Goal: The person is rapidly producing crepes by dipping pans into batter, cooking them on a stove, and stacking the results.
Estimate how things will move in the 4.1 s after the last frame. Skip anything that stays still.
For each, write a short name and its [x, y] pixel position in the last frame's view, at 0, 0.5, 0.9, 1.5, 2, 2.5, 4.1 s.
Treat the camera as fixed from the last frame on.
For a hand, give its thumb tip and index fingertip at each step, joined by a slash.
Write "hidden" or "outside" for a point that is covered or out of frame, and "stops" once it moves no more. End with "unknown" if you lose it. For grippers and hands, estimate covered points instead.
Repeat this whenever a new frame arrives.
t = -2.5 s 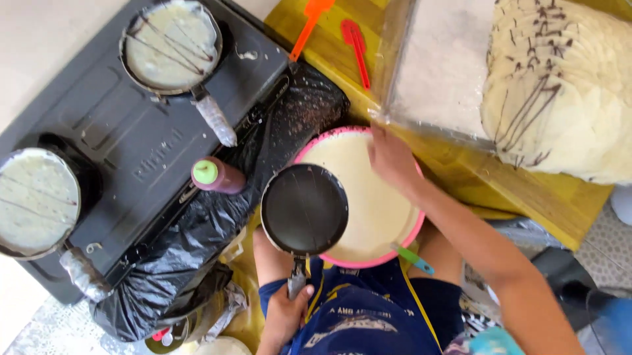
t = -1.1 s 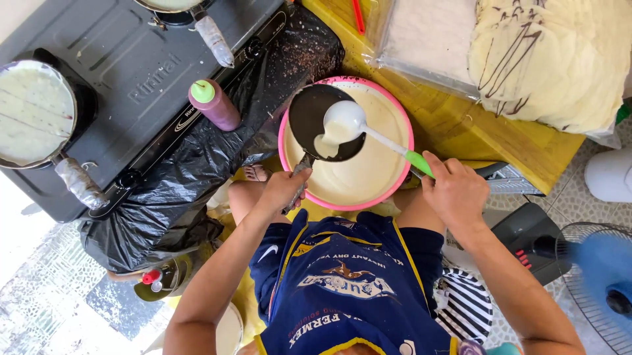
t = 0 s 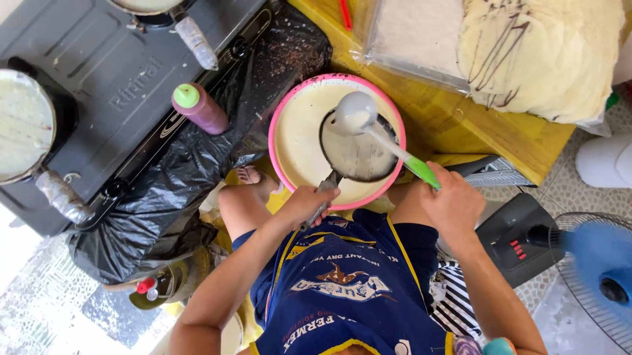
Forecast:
black frying pan with wrapped handle: [358, 144] [368, 144] [363, 147] [331, 138] [334, 133] [324, 137] hidden
black frying pan with wrapped handle: [15, 126] [15, 126] [15, 126] [15, 126] [15, 126] [15, 126] [508, 62]
white ladle with green handle: [389, 144] [404, 143] [395, 141] [385, 179] [376, 196] hidden [392, 196]
left hand: [339, 190]/[329, 207] [341, 209]/[335, 221] [332, 207]/[322, 217] [282, 187]/[274, 195] [281, 189]/[282, 193] [301, 206]/[301, 217] [224, 184]/[210, 201]
right hand: [427, 183]/[432, 164] [443, 192]/[447, 170] [430, 179]/[434, 161] [404, 198]/[397, 183] [384, 202]/[386, 201] [79, 188]/[91, 194] [497, 147]/[524, 121]

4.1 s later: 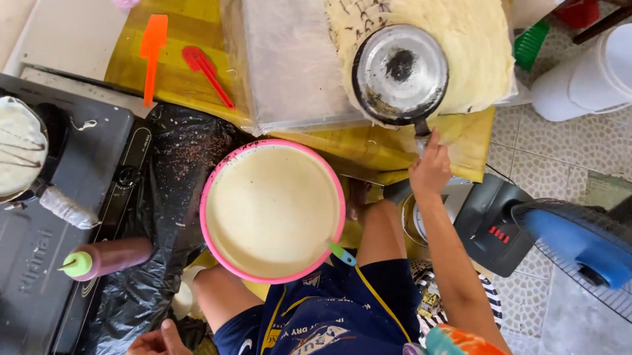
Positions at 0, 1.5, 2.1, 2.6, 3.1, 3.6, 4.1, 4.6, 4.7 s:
black frying pan with wrapped handle: [400, 75] [216, 268] [284, 242] [110, 328] [159, 293] [238, 239] [242, 217] [217, 219] [225, 218]
white ladle with green handle: [336, 249] [336, 249] [336, 249] [331, 237] [327, 224] [322, 211] [312, 228] [259, 223] [253, 225]
chocolate squeeze bottle with green cap: [109, 256] [257, 282] [349, 262] [165, 243] [110, 266] stops
left hand: [165, 320]/[158, 340] outside [282, 323]/[282, 326] outside outside [241, 319]/[230, 330] [238, 288]/[226, 303] [219, 287]/[227, 301] [224, 291]/[237, 305]
right hand: [426, 157]/[437, 130] [239, 315]/[233, 268] [327, 284]/[325, 242] [157, 271]/[152, 224] [266, 253]/[262, 228] [354, 213]/[352, 213] [369, 238]/[356, 217] [331, 238]/[311, 227] [327, 239]/[306, 230]

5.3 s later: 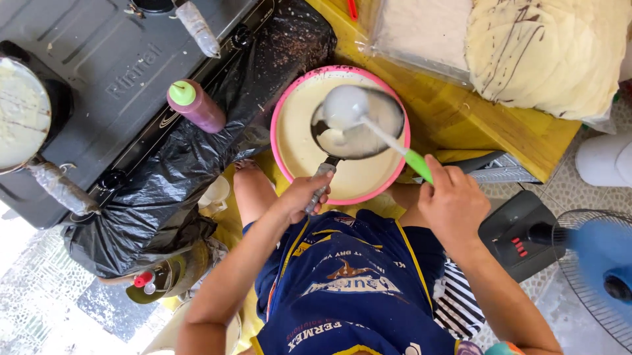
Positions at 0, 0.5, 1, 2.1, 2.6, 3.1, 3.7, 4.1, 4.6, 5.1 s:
black frying pan with wrapped handle: [357, 123] [368, 136] [363, 131] [331, 115] [315, 120] outside outside outside stops
black frying pan with wrapped handle: outside outside outside outside outside outside outside outside outside [252, 6]
white ladle with green handle: [387, 137] [417, 128] [406, 137] [384, 188] [391, 191] stops
left hand: [332, 173]/[327, 191] [335, 204]/[328, 212] [330, 199]/[321, 209] [284, 170]/[262, 164] [310, 185]/[308, 198] [204, 11]/[218, 29] [182, 15]/[199, 29] [212, 101]/[256, 115] [310, 159]/[309, 172] [358, 144]/[325, 113]
right hand: [435, 182]/[431, 160] [452, 184]/[456, 160] [442, 180]/[449, 158] [396, 203]/[389, 186] [225, 22]/[222, 35] outside [529, 31]/[528, 27] [542, 25]/outside outside [334, 112]/[317, 131]

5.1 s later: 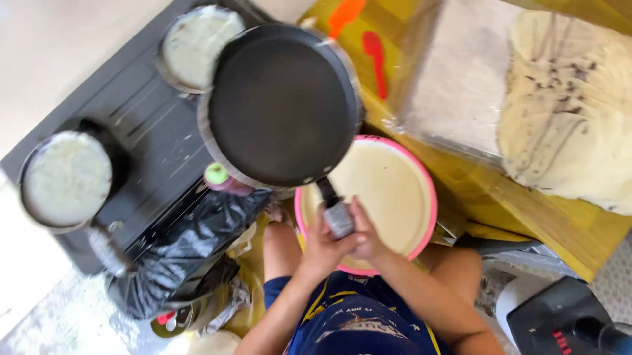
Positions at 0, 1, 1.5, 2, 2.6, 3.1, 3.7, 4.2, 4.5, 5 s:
black frying pan with wrapped handle: [281, 106] [299, 236] [334, 235] [132, 250] [262, 187] [434, 232] outside [263, 192] [85, 153] [149, 133]
chocolate squeeze bottle with green cap: [227, 179] [359, 255] [415, 279] [249, 174] [212, 186] stops
small red spatula: [376, 62] [376, 62] [376, 62] [376, 62] [383, 60] [483, 248] outside [455, 247] [346, 115] [368, 51]
left hand: [370, 240]/[342, 198] [303, 310]/[295, 315] [328, 307]/[321, 309] [213, 329]/[212, 342] [271, 286]/[272, 291] [373, 285]/[361, 286] outside [276, 292]/[274, 306] [159, 228]/[168, 241] [166, 198]/[180, 210]
right hand: [352, 196]/[333, 213] [341, 267]/[341, 228] [386, 284]/[392, 241] [236, 193]/[249, 154] [383, 74]/[385, 62] [479, 267]/[485, 258] outside [443, 280]/[446, 255] [346, 137]/[350, 117] [353, 114]/[350, 103]

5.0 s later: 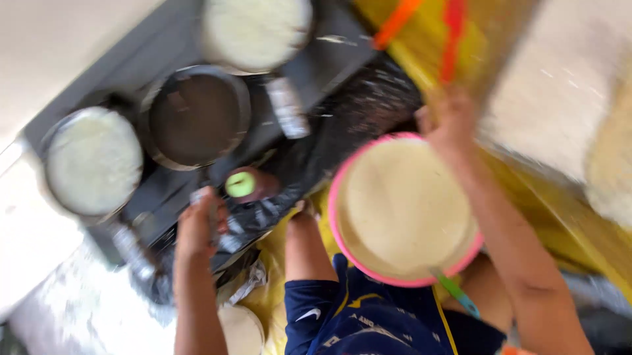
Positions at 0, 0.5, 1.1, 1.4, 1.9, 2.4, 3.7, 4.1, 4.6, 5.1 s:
black frying pan with wrapped handle: [196, 118] [271, 123] [271, 123] [271, 123] [271, 123] [271, 123] [216, 179] [380, 200] [397, 194] [389, 189]
white ladle with green handle: [449, 286] [449, 286] [449, 286] [449, 286] [449, 286] [449, 286] [459, 253] [499, 242] [452, 240] [466, 232]
left hand: [206, 189]/[219, 203] [452, 188]/[442, 164] [629, 152]/outside [631, 178]/[627, 175] outside [564, 233]/[569, 216] [257, 301]/[255, 299] [344, 270]/[322, 271] [360, 249]/[352, 261] [360, 265]/[362, 278]
right hand: [427, 112]/[427, 98] outside outside outside outside outside [480, 268]/[482, 272] [556, 291]/[552, 269] [510, 304]/[506, 282] [534, 313]/[525, 292]

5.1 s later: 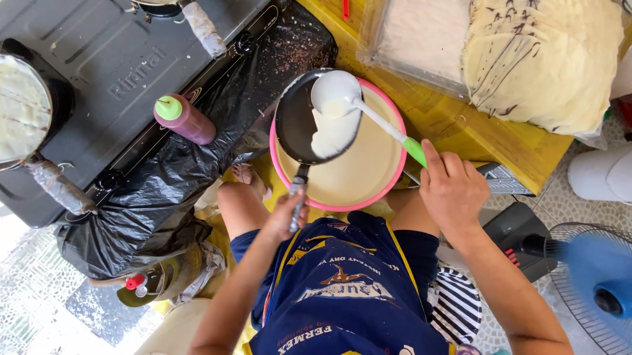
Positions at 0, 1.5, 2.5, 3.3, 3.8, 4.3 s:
black frying pan with wrapped handle: [317, 116] [385, 144] [362, 140] [343, 132] [324, 126] [341, 140]
white ladle with green handle: [378, 120] [408, 134] [422, 127] [388, 183] [379, 198] hidden
left hand: [302, 187]/[307, 202] [347, 217]/[341, 228] [325, 213]/[317, 224] [282, 193]/[269, 188] [295, 191]/[283, 195] [323, 214]/[323, 225]
right hand: [436, 164]/[425, 144] [456, 182]/[452, 159] [456, 180]/[462, 164] [410, 207]/[402, 196] [383, 204]/[389, 207] [139, 189]/[157, 174]

